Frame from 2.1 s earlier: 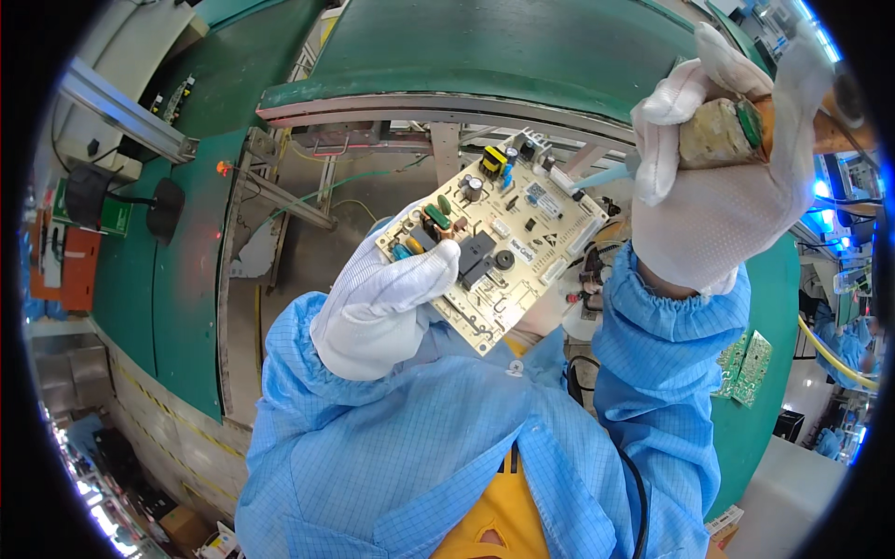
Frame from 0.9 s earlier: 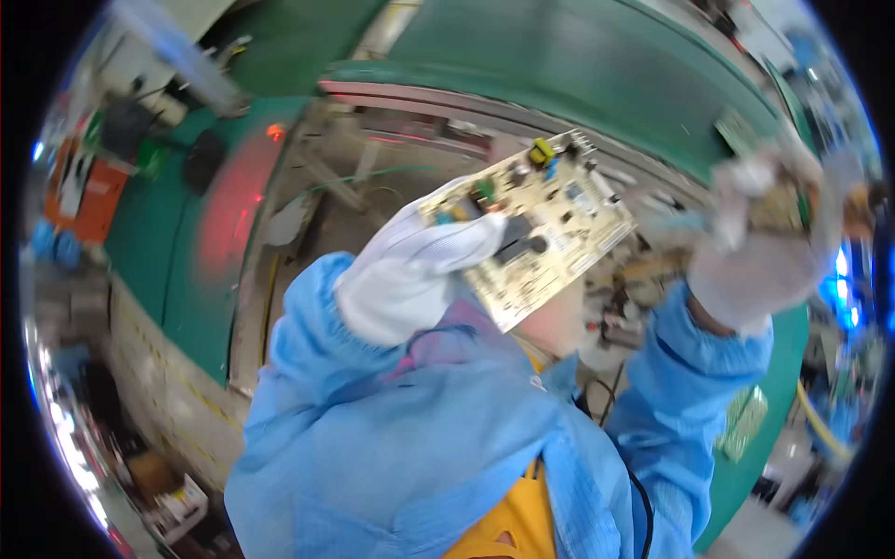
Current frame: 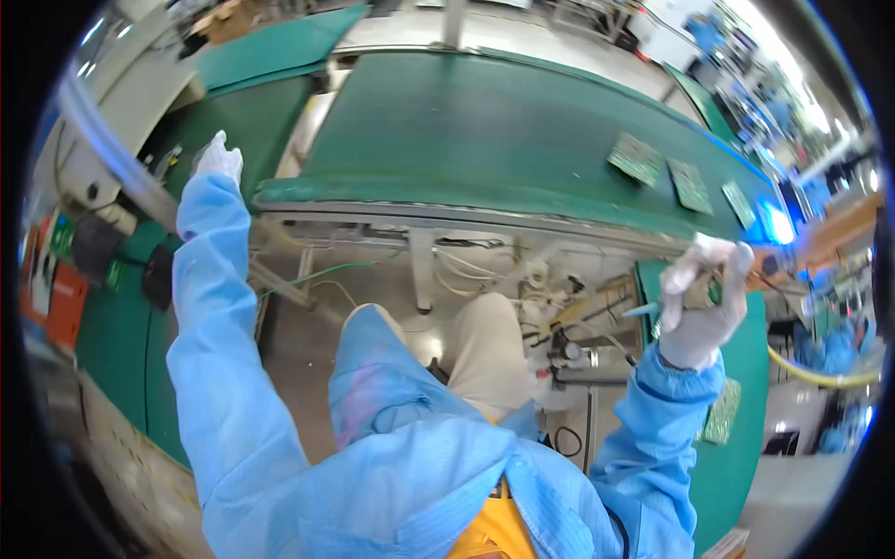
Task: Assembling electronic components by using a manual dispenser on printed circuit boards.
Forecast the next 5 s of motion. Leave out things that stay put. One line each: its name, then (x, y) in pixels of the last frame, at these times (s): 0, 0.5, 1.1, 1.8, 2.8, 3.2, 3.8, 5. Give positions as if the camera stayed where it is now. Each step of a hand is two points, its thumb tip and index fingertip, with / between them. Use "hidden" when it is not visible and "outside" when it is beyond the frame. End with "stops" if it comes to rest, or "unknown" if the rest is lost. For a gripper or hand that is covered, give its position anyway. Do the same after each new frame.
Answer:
manual glue dispenser with blue nozzle: (708, 289) (730, 347) (714, 327) (669, 222) (669, 236) (649, 237) (640, 245) (635, 284)
cream and green circuit board: (217, 148) (199, 159) stops
cream and green circuit board: (636, 159) (636, 159) (570, 130) (187, 297) (199, 267) (409, 264) (509, 306) (513, 337)
left hand: (244, 141)/(237, 127) (634, 195)/(641, 144) (547, 109)/(566, 109) (168, 321)/(176, 277) (168, 285)/(182, 247) (369, 262)/(409, 215) (477, 316)/(498, 274) (487, 343)/(502, 306)
right hand: (750, 260)/(705, 244) (761, 324)/(724, 315) (745, 301)/(707, 290) (697, 183)/(657, 159) (709, 203)/(674, 169) (699, 192)/(641, 170) (692, 207)/(635, 176) (673, 254)/(633, 181)

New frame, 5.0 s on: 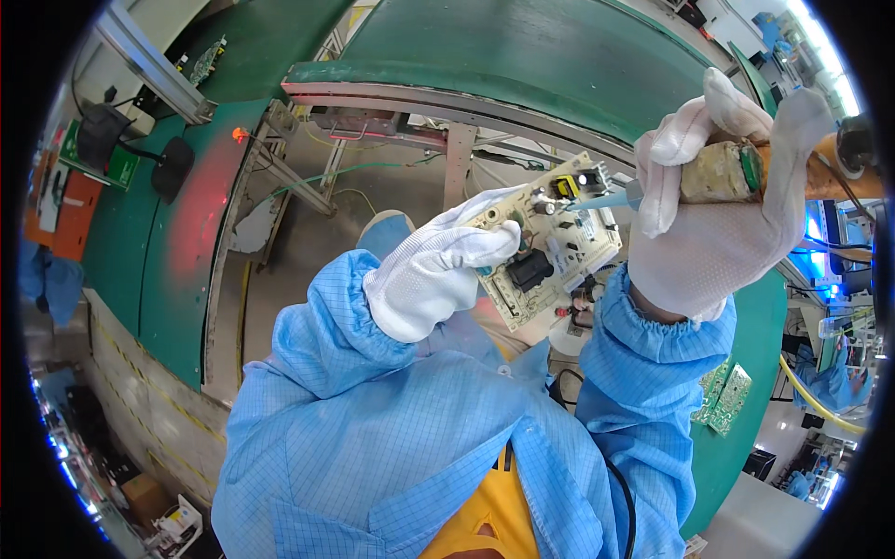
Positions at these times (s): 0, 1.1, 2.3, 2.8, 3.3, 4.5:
manual glue dispenser with blue nozzle: (723, 172) (716, 168) (732, 176) (728, 186) (728, 180) (769, 259)
cream and green circuit board: (547, 242) (542, 269) (536, 265) (519, 241) (514, 242) (232, 54)
left hand: (516, 243)/(535, 208) (484, 240)/(526, 219) (472, 225)/(519, 212) (446, 193)/(495, 198) (440, 195)/(487, 200) outside
right hand: (774, 136)/(720, 55) (731, 116)/(712, 67) (719, 133)/(734, 81) (758, 153)/(719, 83) (788, 169)/(730, 95) (805, 241)/(772, 215)

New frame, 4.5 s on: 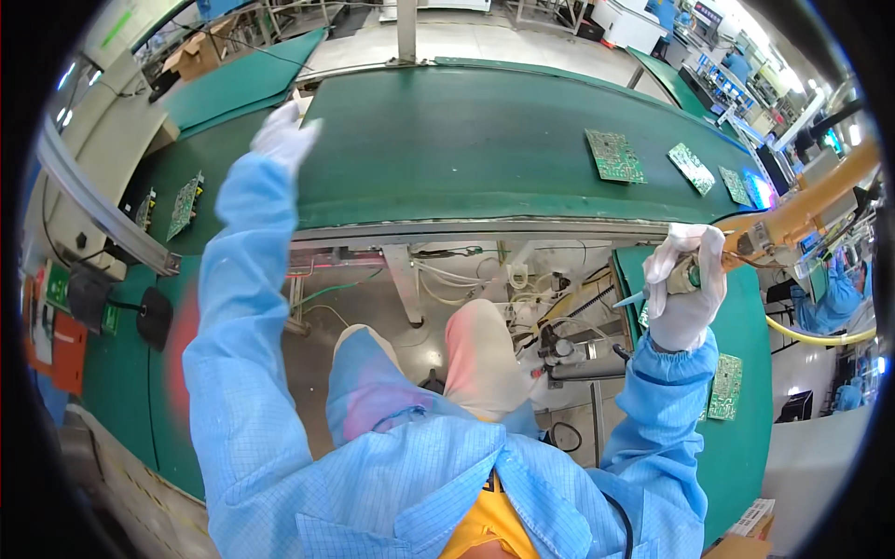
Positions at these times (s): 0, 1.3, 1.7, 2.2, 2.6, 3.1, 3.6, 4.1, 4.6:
manual glue dispenser with blue nozzle: (685, 275) (642, 252) (606, 199) (616, 199) (624, 203) (618, 211) (616, 211) (614, 210) (591, 212)
cream and green circuit board: (614, 155) (276, 274) (174, 364) (163, 352) (148, 343) (146, 340) (142, 334) (144, 339) (215, 385)
left hand: (316, 122)/(292, 102) (274, 289)/(281, 244) (177, 383)/(171, 345) (162, 375)/(155, 346) (140, 368)/(138, 350) (137, 367)/(133, 354) (131, 365)/(130, 354) (129, 362)/(130, 348) (265, 339)/(279, 272)
right hand: (718, 240)/(677, 233) (670, 209)/(630, 189) (631, 148)/(593, 138) (651, 146)/(599, 141) (641, 167)/(624, 130) (651, 171)/(615, 140) (646, 172)/(617, 136) (641, 168)/(604, 140) (625, 157)/(572, 140)

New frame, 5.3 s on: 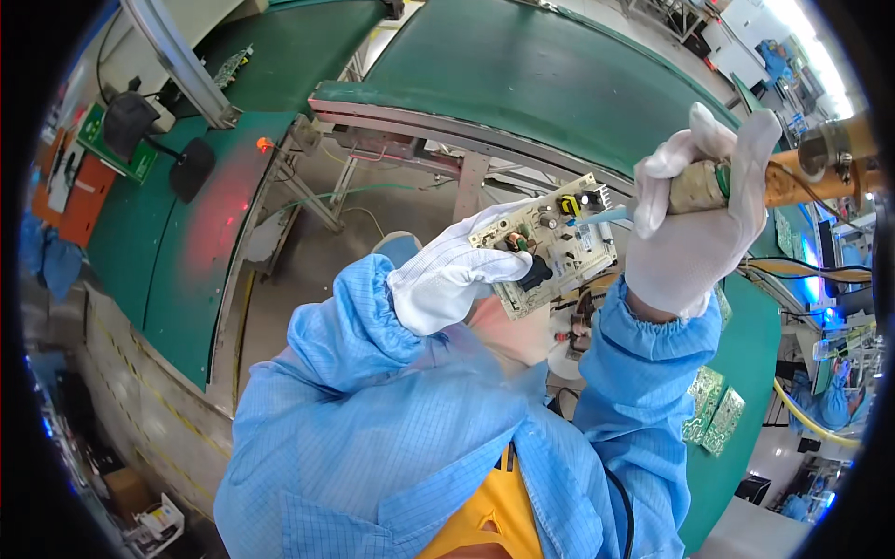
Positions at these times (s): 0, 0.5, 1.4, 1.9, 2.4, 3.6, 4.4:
manual glue dispenser with blue nozzle: (702, 187) (688, 200) (693, 194) (696, 213) (703, 213) (713, 209) (716, 215)
cream and green circuit board: (547, 247) (562, 265) (553, 272) (561, 278) (557, 273) (543, 281) (531, 276)
left hand: (523, 268)/(543, 220) (539, 270)/(558, 227) (540, 284)/(556, 240) (555, 295)/(564, 238) (541, 282)/(554, 241) (504, 263)/(534, 242) (487, 250)/(512, 238)
right hand: (749, 160)/(691, 119) (739, 172)/(691, 142) (741, 167)/(683, 109) (732, 183)/(692, 125) (763, 199)/(688, 123) (734, 184)/(730, 139) (699, 159)/(717, 128)

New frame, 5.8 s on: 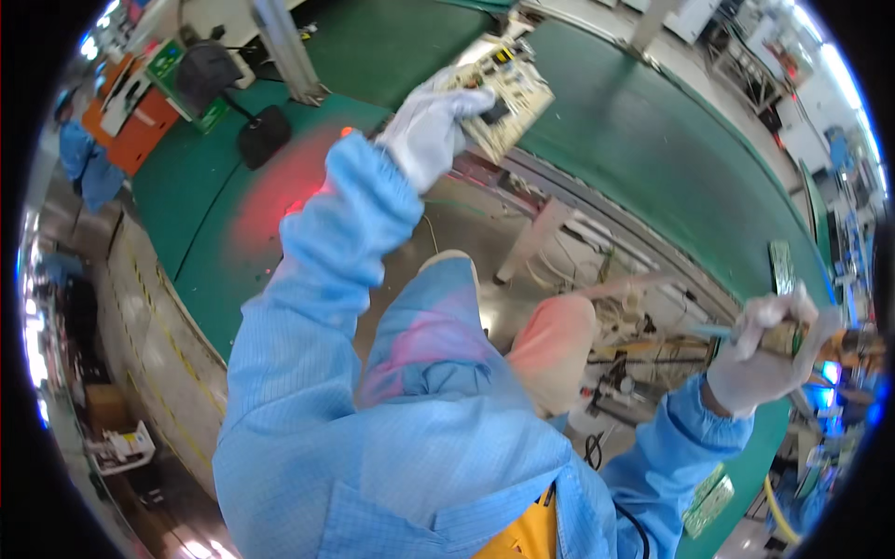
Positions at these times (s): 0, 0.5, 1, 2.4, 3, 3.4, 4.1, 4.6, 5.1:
manual glue dispenser with blue nozzle: (783, 337) (779, 364) (782, 372) (781, 338) (784, 291) (786, 295) (781, 300) (774, 307) (774, 297)
cream and green circuit board: (501, 98) (346, 42) stops
cream and green circuit board: (782, 266) (782, 266) (782, 266) (427, 183) (285, 160) (268, 151) (393, 144) (599, 251) (610, 291)
left hand: (478, 94)/(486, 73) (346, 63)/(341, 46) (682, 200)/(701, 161) (375, 226)/(397, 160) (256, 185)/(270, 152) (243, 176)/(251, 146) (348, 171)/(370, 126) (571, 267)/(596, 240) (593, 316)/(621, 277)
right hand: (822, 326)/(802, 286) (817, 356)/(790, 329) (807, 349)/(774, 325) (801, 324)/(809, 283) (824, 274)/(808, 238) (814, 279)/(805, 246) (822, 280)/(807, 227) (828, 288)/(792, 239) (825, 280)/(793, 220)

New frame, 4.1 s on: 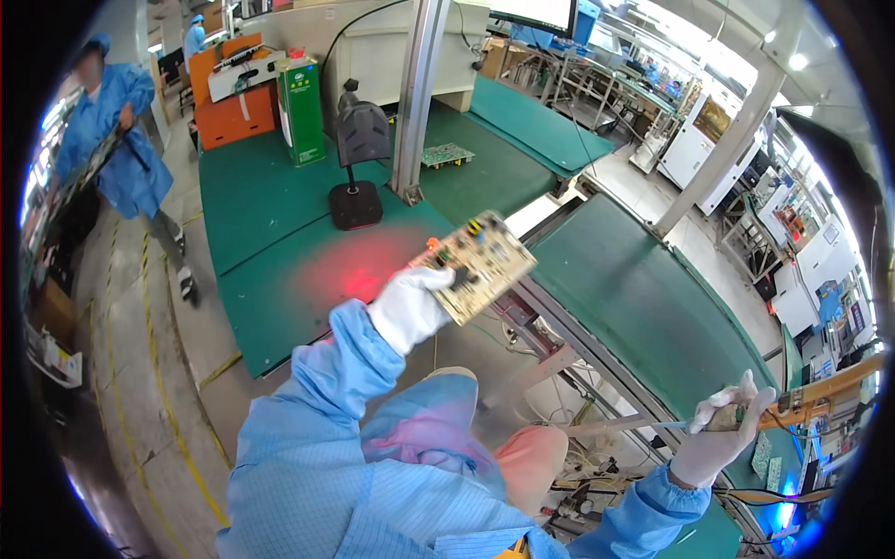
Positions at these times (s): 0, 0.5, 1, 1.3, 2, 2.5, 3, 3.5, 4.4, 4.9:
cream and green circuit board: (475, 267) (595, 389) (600, 417) (600, 435) (602, 448) (589, 440) (587, 446) (585, 445) (576, 429) (582, 429)
left hand: (451, 276)/(471, 249) (577, 392)/(597, 377) (588, 425)/(611, 404) (592, 442)/(606, 423) (598, 455)/(611, 433) (560, 442)/(579, 427) (580, 444)/(592, 433) (573, 434)/(583, 431) (556, 421)/(562, 414) (558, 414)/(574, 409)
right hand: (758, 400)/(751, 369) (760, 402)/(735, 375) (756, 396)/(736, 363) (758, 400)/(734, 358) (751, 414)/(722, 372) (761, 416)/(738, 376) (745, 412)/(732, 373) (730, 400)/(729, 373) (752, 423)/(736, 378) (750, 420)/(741, 380)

